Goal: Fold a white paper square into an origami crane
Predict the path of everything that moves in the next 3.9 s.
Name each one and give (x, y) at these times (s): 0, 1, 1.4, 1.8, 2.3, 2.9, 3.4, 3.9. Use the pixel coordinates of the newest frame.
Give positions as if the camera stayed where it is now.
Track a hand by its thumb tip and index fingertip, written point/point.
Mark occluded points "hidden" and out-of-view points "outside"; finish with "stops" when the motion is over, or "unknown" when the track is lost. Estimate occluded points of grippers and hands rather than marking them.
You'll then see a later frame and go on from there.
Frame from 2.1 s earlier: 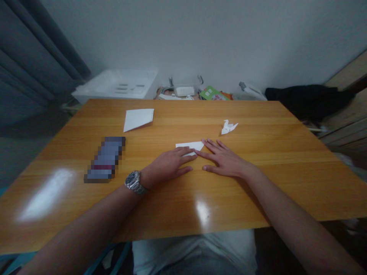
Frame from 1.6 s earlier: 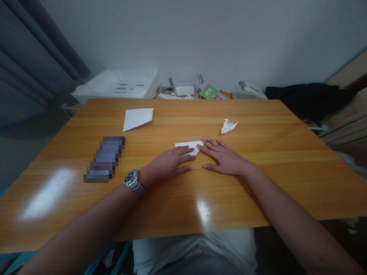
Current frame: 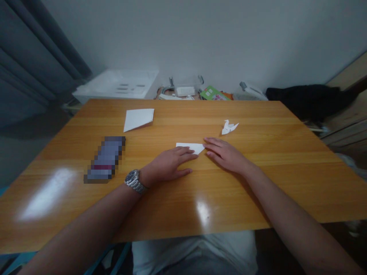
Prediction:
white paper folded into a triangle: (191, 149) (189, 150) (191, 148) (194, 147) (201, 146) (205, 160) (202, 158) (195, 151)
left hand: (191, 171)/(198, 157) (189, 159)/(192, 155) (190, 156)/(190, 153) (190, 153)/(189, 152) (192, 153)/(193, 144) (191, 158)/(196, 152) (194, 167)/(199, 156) (190, 160)/(192, 151)
right hand: (208, 153)/(203, 146) (205, 156)/(200, 154) (204, 155)/(201, 156) (201, 157)/(200, 149) (207, 148)/(206, 147) (205, 150)/(201, 147) (204, 152)/(199, 149) (205, 162)/(197, 156)

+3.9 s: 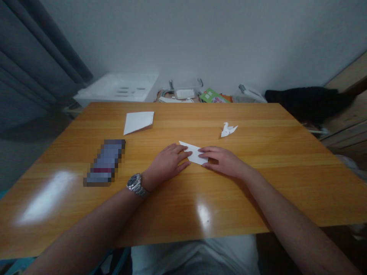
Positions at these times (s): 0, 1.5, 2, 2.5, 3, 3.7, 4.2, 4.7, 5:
left hand: (189, 163)/(192, 154) (191, 162)/(191, 157) (194, 172)/(196, 163) (195, 172)/(199, 162) (194, 174)/(197, 166) (193, 176)/(197, 170) stops
right hand: (205, 165)/(197, 158) (207, 167)/(203, 165) (207, 156)/(205, 156) (204, 154)/(207, 155) stops

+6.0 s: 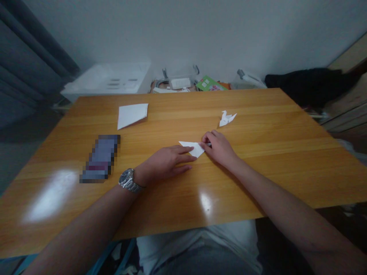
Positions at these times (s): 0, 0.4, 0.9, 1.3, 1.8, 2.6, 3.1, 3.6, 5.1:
left hand: (190, 168)/(196, 160) (192, 162)/(194, 156) (193, 158)/(193, 154) (191, 149)/(190, 149) (192, 148)/(190, 148) (190, 150)/(190, 150) (191, 159)/(192, 159) (191, 163)/(199, 154) (192, 163)/(198, 155)
right hand: (201, 143)/(204, 144) (202, 149)/(203, 146) (203, 150)/(204, 149) (204, 147)/(205, 147) (202, 148)/(204, 150) (202, 149)/(200, 145) (201, 150)/(197, 142) (202, 148)/(201, 143) (203, 142)/(205, 143)

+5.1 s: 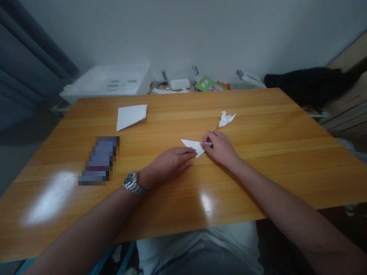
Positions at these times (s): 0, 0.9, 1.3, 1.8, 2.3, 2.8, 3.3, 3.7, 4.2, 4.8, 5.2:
white paper folded into a triangle: (197, 147) (196, 147) (196, 147) (196, 147) (194, 145) (190, 140) stops
left hand: (192, 164)/(198, 156) (192, 164)/(199, 158) (190, 162)/(198, 158) (193, 166)/(199, 161) (193, 165)/(200, 154) (189, 160)/(195, 150) (189, 161)/(196, 151) (189, 162)/(195, 152) (190, 162)/(196, 152) (190, 162)/(195, 150) (190, 162)/(194, 149)
right hand: (203, 143)/(205, 143) (203, 143)/(205, 143) (203, 142)/(205, 143) (203, 143)/(205, 143) (202, 141)/(202, 140) (202, 156)/(194, 148) (203, 158)/(194, 147) (206, 149)/(200, 140) (211, 139)/(210, 131) (207, 149)/(201, 140) (207, 150)/(201, 139)

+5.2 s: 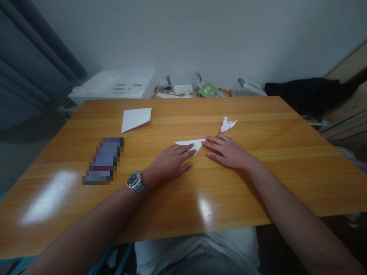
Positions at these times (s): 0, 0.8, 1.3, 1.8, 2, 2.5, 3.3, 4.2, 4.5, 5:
left hand: (192, 165)/(196, 152) (192, 165)/(198, 153) (192, 165)/(197, 153) (192, 165)/(197, 153) (192, 165)/(198, 153) (192, 165)/(198, 152) (190, 170)/(195, 157) (191, 171)/(196, 155) (191, 171)/(196, 156) (191, 171)/(193, 159)
right hand: (208, 154)/(203, 143) (206, 165)/(198, 149) (211, 145)/(205, 137) (210, 148)/(203, 139) (206, 156)/(197, 144) (204, 164)/(197, 148) (204, 166)/(197, 149) (204, 162)/(197, 149) unknown

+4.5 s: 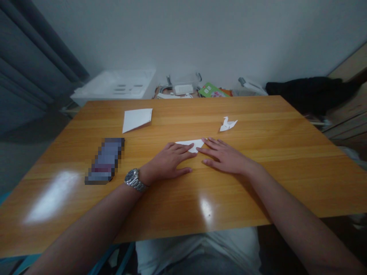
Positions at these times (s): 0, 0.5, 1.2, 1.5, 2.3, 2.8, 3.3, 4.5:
white paper folded into a triangle: (192, 145) (192, 146) (191, 145) (189, 144) (193, 146) (191, 153) stops
left hand: (192, 171)/(197, 156) (191, 171)/(193, 159) (192, 165)/(196, 150) (191, 161)/(194, 148) (190, 164)/(193, 152) (192, 167)/(196, 152) (191, 161)/(193, 151) (191, 160)/(194, 152)

